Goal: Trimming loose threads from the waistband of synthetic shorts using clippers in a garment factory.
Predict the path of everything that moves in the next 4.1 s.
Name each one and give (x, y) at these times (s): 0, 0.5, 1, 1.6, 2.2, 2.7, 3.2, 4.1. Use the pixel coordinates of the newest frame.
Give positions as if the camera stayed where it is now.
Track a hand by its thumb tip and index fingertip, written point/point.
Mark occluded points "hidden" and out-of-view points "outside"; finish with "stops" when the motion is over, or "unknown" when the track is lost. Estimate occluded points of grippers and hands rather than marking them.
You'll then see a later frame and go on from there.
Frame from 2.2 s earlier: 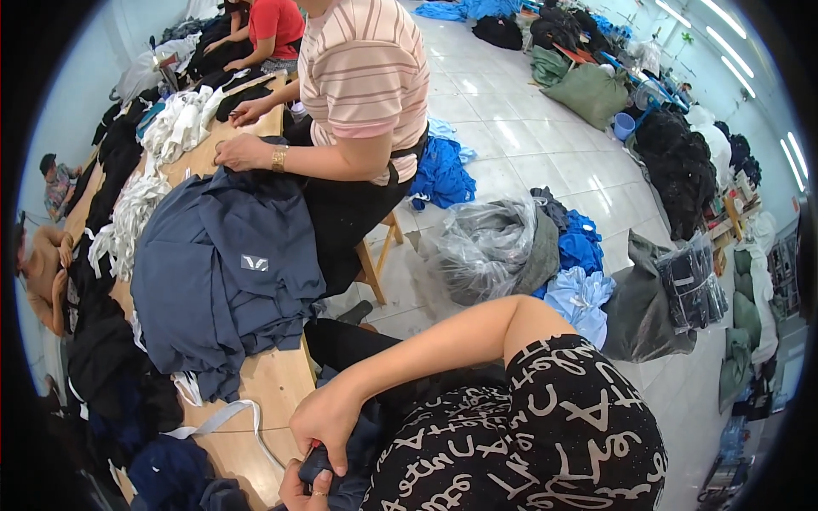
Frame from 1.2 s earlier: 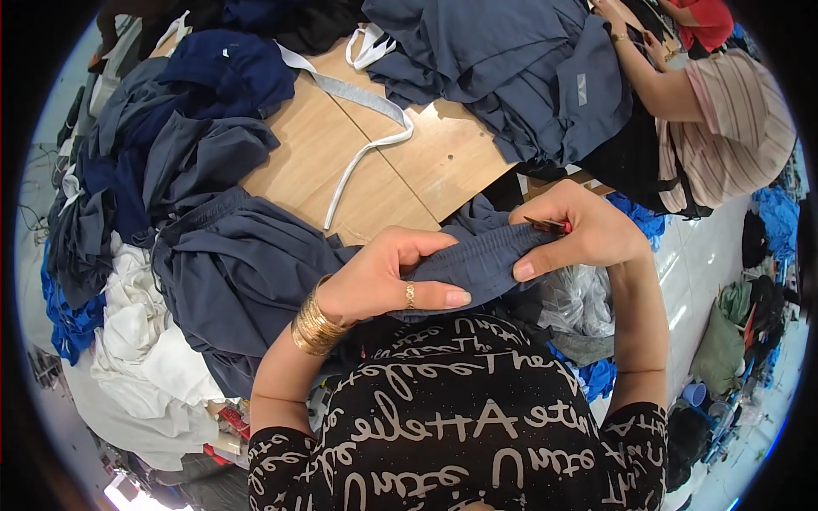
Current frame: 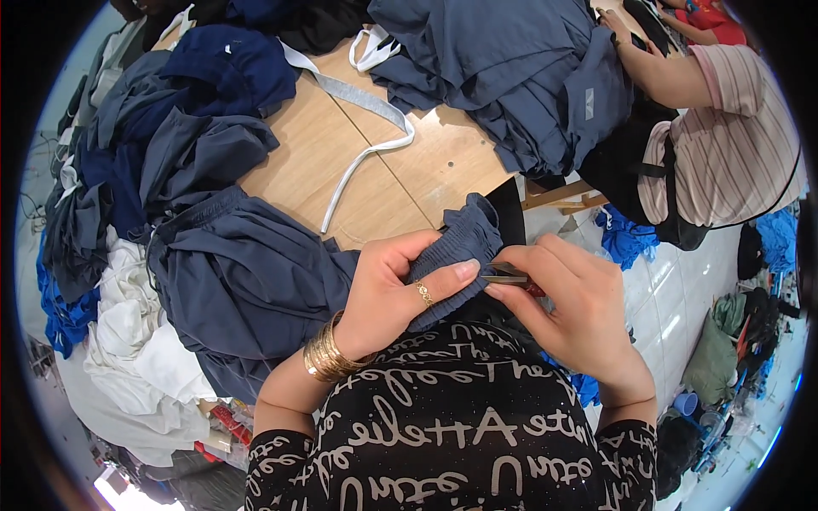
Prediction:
gray-blue shorts: (458, 255) (457, 250) (457, 246) (456, 242) (460, 243) (461, 235) (467, 230) (478, 253)
red-handled thread clippers: (511, 277) (510, 272) (510, 273) (510, 263) (512, 263) (498, 258) (517, 255) (547, 250)
right hand: (501, 292)/(513, 264) (502, 286)/(511, 262) (507, 285)/(513, 259) (489, 278)/(500, 246) (489, 282)/(498, 254) (486, 282)/(491, 250) (469, 266)/(497, 253) (534, 234)/(543, 230)

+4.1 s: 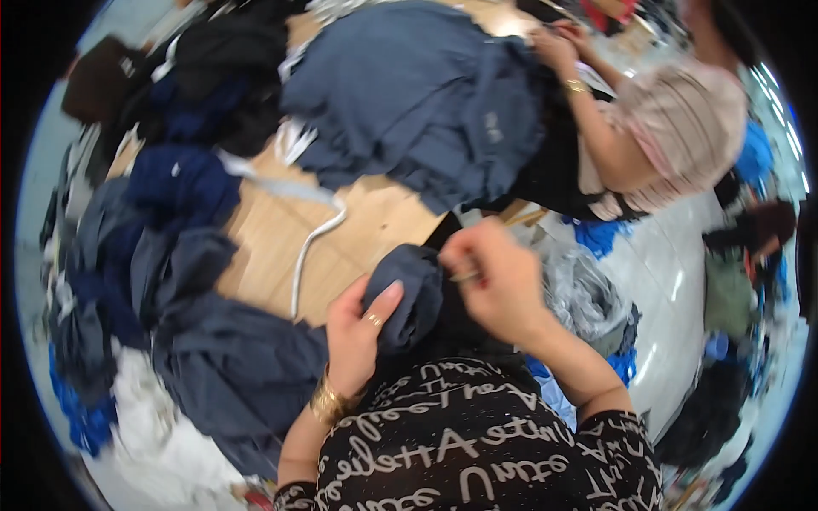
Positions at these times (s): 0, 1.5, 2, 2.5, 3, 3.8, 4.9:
gray-blue shorts: (409, 296) (400, 297) (392, 311) (368, 306) (369, 305) (369, 310) (363, 315)
red-handled thread clippers: (465, 275) (443, 284) (435, 307) (487, 207) (454, 301) (401, 316) (403, 305)
left hand: (400, 287)/(403, 275) (403, 295)/(405, 287) (396, 323)/(405, 313) (350, 306)/(364, 293) (341, 309)/(332, 296) (364, 310)/(348, 299) (366, 311)/(328, 312)
right hand: (449, 265)/(453, 258) (411, 292)/(419, 286) (411, 328)/(417, 324) (465, 218)/(469, 222) (432, 298)/(420, 286) (378, 325)/(399, 353) (385, 309)/(400, 347)

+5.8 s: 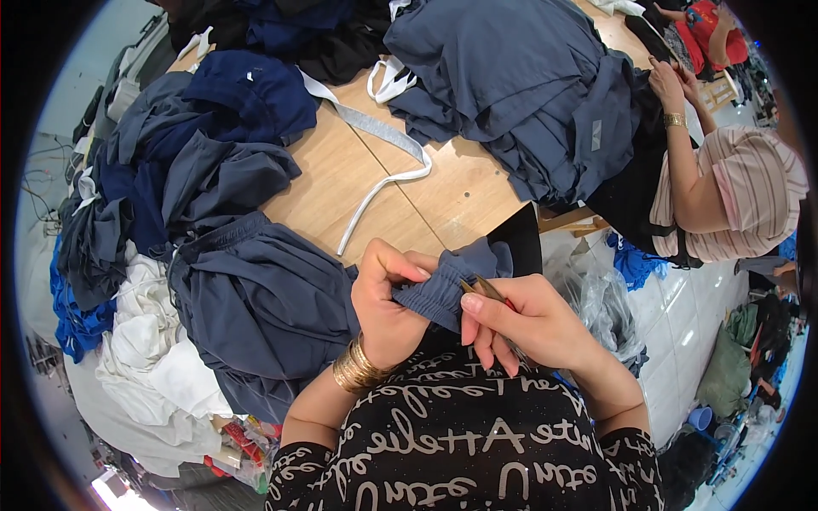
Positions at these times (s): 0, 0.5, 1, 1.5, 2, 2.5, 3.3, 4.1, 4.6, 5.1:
gray-blue shorts: (447, 286) (451, 278) (450, 278) (453, 284) (461, 280) (454, 274) (451, 266) (441, 260) (480, 265) (474, 273)
red-handled thread clippers: (488, 293) (487, 286) (487, 286) (524, 281) (527, 281) (503, 279) (538, 276) (515, 295) (591, 212) (560, 225)
left hand: (452, 281)/(409, 271) (450, 269)/(410, 269) (448, 274)/(408, 270) (454, 277)/(412, 271) (458, 268)/(420, 261) (449, 258)/(417, 255) (437, 244)/(406, 244) (425, 240)/(404, 233) (420, 280)/(441, 265) (460, 271)/(466, 263)
right hand: (468, 298)/(475, 339) (470, 285)/(465, 329) (468, 290)/(468, 331) (474, 272)/(480, 255) (489, 259)/(497, 248) (469, 260)/(476, 251) (494, 261)/(497, 238) (461, 307)/(478, 276) (546, 221)/(550, 215) (526, 222)/(528, 210)

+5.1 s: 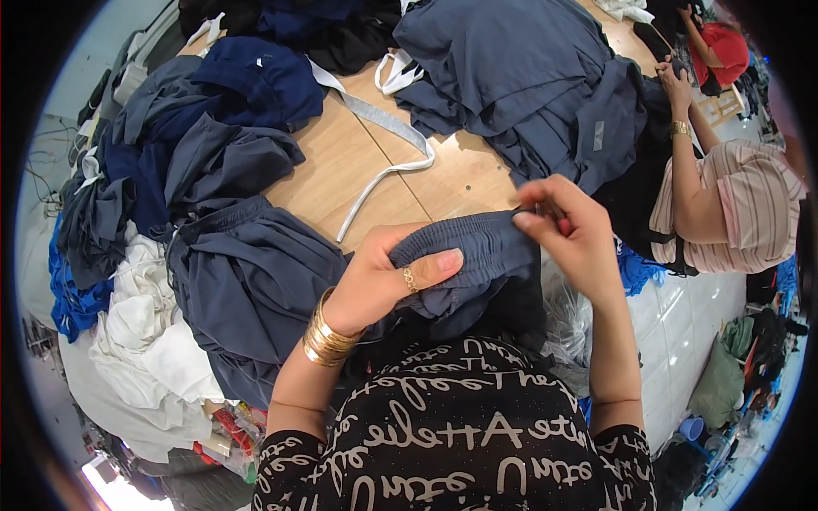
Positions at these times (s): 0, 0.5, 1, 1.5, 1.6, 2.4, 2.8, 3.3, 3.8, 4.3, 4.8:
red-handled thread clippers: (557, 220) (506, 283) (504, 283) (505, 279) (506, 278) (506, 274) (529, 263) (563, 276) (694, 197) (752, 237) (612, 239)
left hand: (456, 258)/(463, 252) (459, 248)/(463, 252) (463, 250)/(464, 252) (463, 248)/(468, 247) (462, 250)/(468, 249) (462, 250)/(470, 242) (469, 260)/(477, 248) (474, 256)/(477, 247) (447, 257)/(452, 244) (427, 255)/(431, 247) (433, 258)/(440, 249)
right hand: (523, 214)/(526, 203) (507, 285)/(491, 290) (497, 292)/(501, 285) (503, 289)/(503, 287) (507, 291)/(503, 286) (500, 284)/(498, 284) (527, 254)/(509, 265) (534, 240)/(540, 235) (685, 187)/(672, 179) (744, 244)/(736, 232) (570, 243)/(571, 190)

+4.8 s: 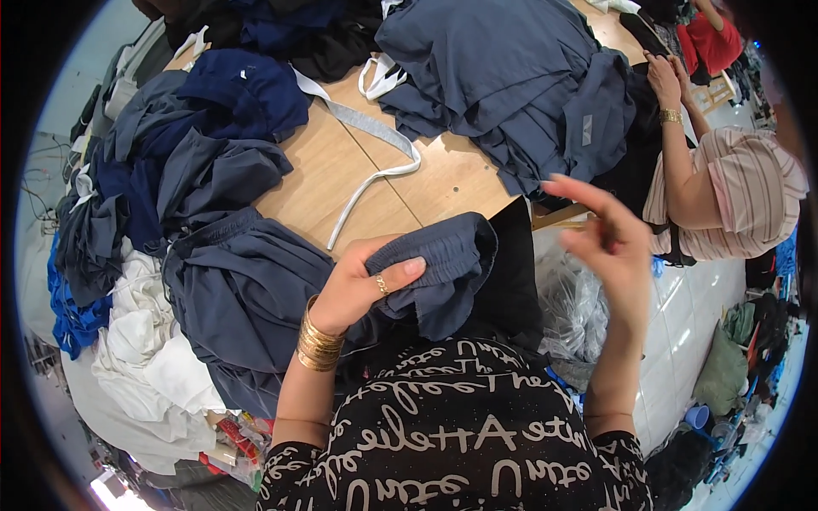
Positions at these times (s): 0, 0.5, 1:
gray-blue shorts: (445, 268) (426, 254) (427, 265)
red-handled thread clippers: (603, 235) (500, 332) (496, 293)
left hand: (421, 261)/(429, 252) (395, 236)/(379, 221) (425, 255)/(407, 239)
right hand: (560, 241)/(559, 187) (490, 289)/(484, 281) (469, 261)/(465, 243)

